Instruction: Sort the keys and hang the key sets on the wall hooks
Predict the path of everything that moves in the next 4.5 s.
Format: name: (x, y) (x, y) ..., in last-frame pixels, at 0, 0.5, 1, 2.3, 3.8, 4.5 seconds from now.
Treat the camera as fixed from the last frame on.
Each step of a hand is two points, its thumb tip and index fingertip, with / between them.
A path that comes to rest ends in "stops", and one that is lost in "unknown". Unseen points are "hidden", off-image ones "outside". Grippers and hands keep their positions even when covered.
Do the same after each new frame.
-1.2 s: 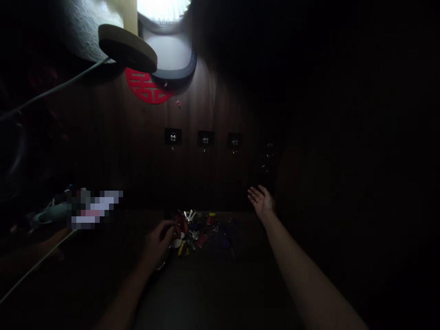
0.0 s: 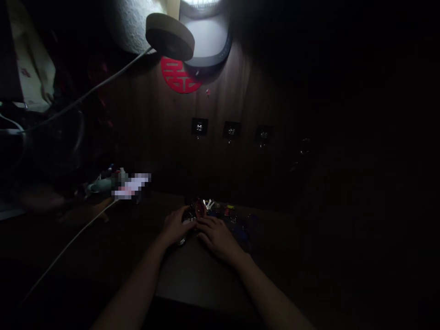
black car key with ring: hidden hidden hidden (208, 224) (285, 194) (305, 160)
silver-grey fob with white round tags: (183, 235) (179, 233) (162, 228) (166, 226) stops
left hand: (193, 222)/(191, 207) (176, 220)/(185, 216) (190, 217)/(194, 208) (201, 213)/(204, 209) stops
right hand: (199, 235)/(193, 226) (209, 223)/(206, 224) (211, 221)/(208, 208) (211, 217)/(209, 220) (286, 185)/(293, 184) (299, 162)/(309, 154)

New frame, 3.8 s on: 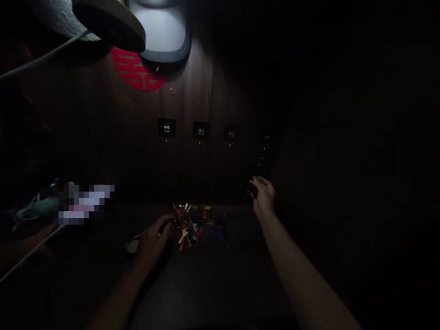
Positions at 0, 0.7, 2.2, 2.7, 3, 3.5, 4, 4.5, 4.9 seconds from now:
black car key with ring: (253, 190) (267, 156) stops
silver-grey fob with white round tags: (133, 246) (133, 246) (158, 249) (171, 241) (178, 232) (186, 222) (181, 236) (185, 242) (198, 224)
left hand: (171, 225)/(175, 219) (171, 225)/(175, 221) (155, 221)/(158, 224) (162, 213)/(166, 213) (165, 212)/(176, 212) (171, 217)/(172, 210) (171, 217)/(170, 209) (181, 224)/(181, 220) (179, 225)/(182, 225)
right hand: (254, 180)/(260, 179) (263, 158)/(270, 150) (187, 241)/(179, 238) (175, 250)/(170, 237) (183, 234)/(180, 226) (192, 222)/(190, 216) (190, 226)/(187, 226) (190, 224)/(189, 225) (205, 208)/(204, 211)

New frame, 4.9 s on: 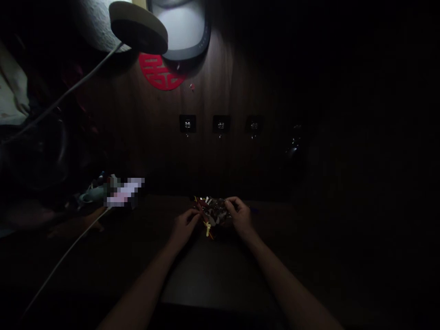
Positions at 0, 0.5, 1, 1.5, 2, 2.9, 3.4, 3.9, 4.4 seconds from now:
silver-grey fob with white round tags: (219, 214) (267, 195) (299, 156) (294, 159) (290, 162) stops
gold keys on red cord: (208, 228) (208, 228) (208, 228) (208, 228) (208, 228) (210, 231) (178, 226) (148, 222) (147, 219)
key set with brown strap: hidden hidden hidden hidden hidden hidden hidden (181, 217) (178, 227)
left hand: (201, 216)/(204, 216) (202, 221)/(206, 221) (204, 221)/(207, 222) (203, 221)/(207, 221) (201, 221)/(206, 222) (206, 229)/(212, 216) (192, 219)/(189, 216) (166, 219)/(172, 215) (166, 223)/(175, 225)
right hand: (226, 201)/(225, 204) (278, 174)/(278, 178) (306, 137)/(304, 138) (301, 148)/(302, 147) (266, 193)/(268, 187) (225, 218)/(215, 208) (222, 221)/(214, 210) (220, 220)/(217, 222) (218, 224)/(222, 228)

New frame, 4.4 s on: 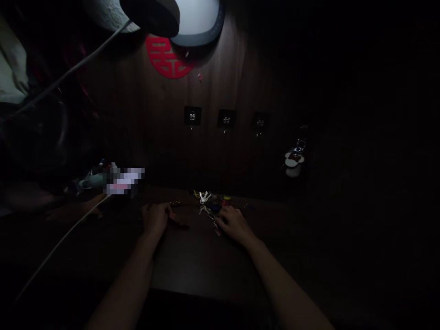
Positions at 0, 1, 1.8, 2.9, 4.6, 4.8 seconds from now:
small key on dark red cord: hidden hidden (209, 201) (208, 201) (191, 142) (191, 140)
key set with brown strap: (177, 218) hidden hidden hidden (190, 219) (190, 219)
left hand: (165, 214)/(174, 216) (193, 195)/(194, 190) (204, 194)/(205, 197) (205, 195)/(206, 197) (191, 148)/(191, 149) (192, 168)/(192, 168)
right hand: (216, 218)/(219, 222) (218, 211)/(219, 217) (217, 206)/(213, 197) (213, 209)/(211, 201) (215, 205)/(211, 203) (216, 205)/(211, 203)

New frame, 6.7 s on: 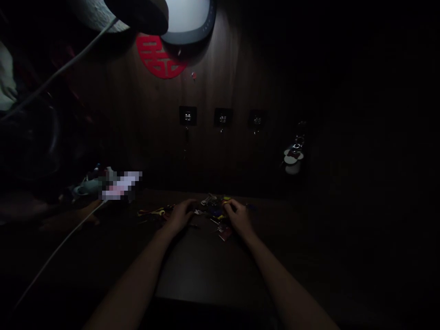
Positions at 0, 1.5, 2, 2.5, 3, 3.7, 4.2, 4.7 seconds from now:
blue keys on yellow loop: (217, 216) (217, 216) (214, 232) (218, 210) (218, 213) (205, 204) (198, 188) (186, 144)
left hand: (193, 213)/(199, 201) (201, 203)/(204, 201) (198, 212)/(203, 210) (208, 215)/(215, 208) (216, 213)/(217, 201) (194, 192)/(203, 192) (196, 180)/(197, 176) (186, 134)/(187, 132)
right hand: (226, 203)/(224, 208) (224, 203)/(215, 197) (213, 226)/(209, 225) (218, 203)/(220, 210) (213, 207)/(213, 214) (210, 212)/(207, 206) (215, 203)/(209, 208) (216, 203)/(209, 206)

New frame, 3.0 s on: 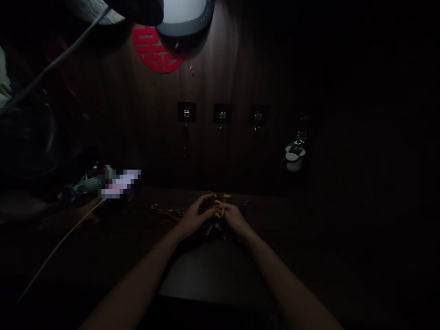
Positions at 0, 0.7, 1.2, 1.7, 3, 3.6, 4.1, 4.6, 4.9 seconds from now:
blue keys on yellow loop: (217, 211) (204, 202) (196, 186) (185, 141) stops
key set with brown strap: hidden hidden hidden (198, 229) (198, 229) (198, 229) (195, 233) (188, 243) (188, 243)
left hand: (215, 211)/(216, 199) (193, 190)/(203, 190) (196, 177)/(196, 174) (184, 131)/(186, 129) (191, 177)/(190, 175) (198, 211)/(203, 205) (194, 220)/(195, 206) (187, 211)/(193, 203) (195, 204)/(196, 198)
right hand: (212, 205)/(213, 212) (209, 210)/(207, 204) (215, 201)/(209, 205) (215, 201)/(209, 204) (232, 195)/(230, 193) (232, 196)/(231, 194) (220, 207)/(215, 203) (217, 215)/(211, 215) (217, 214)/(211, 212)

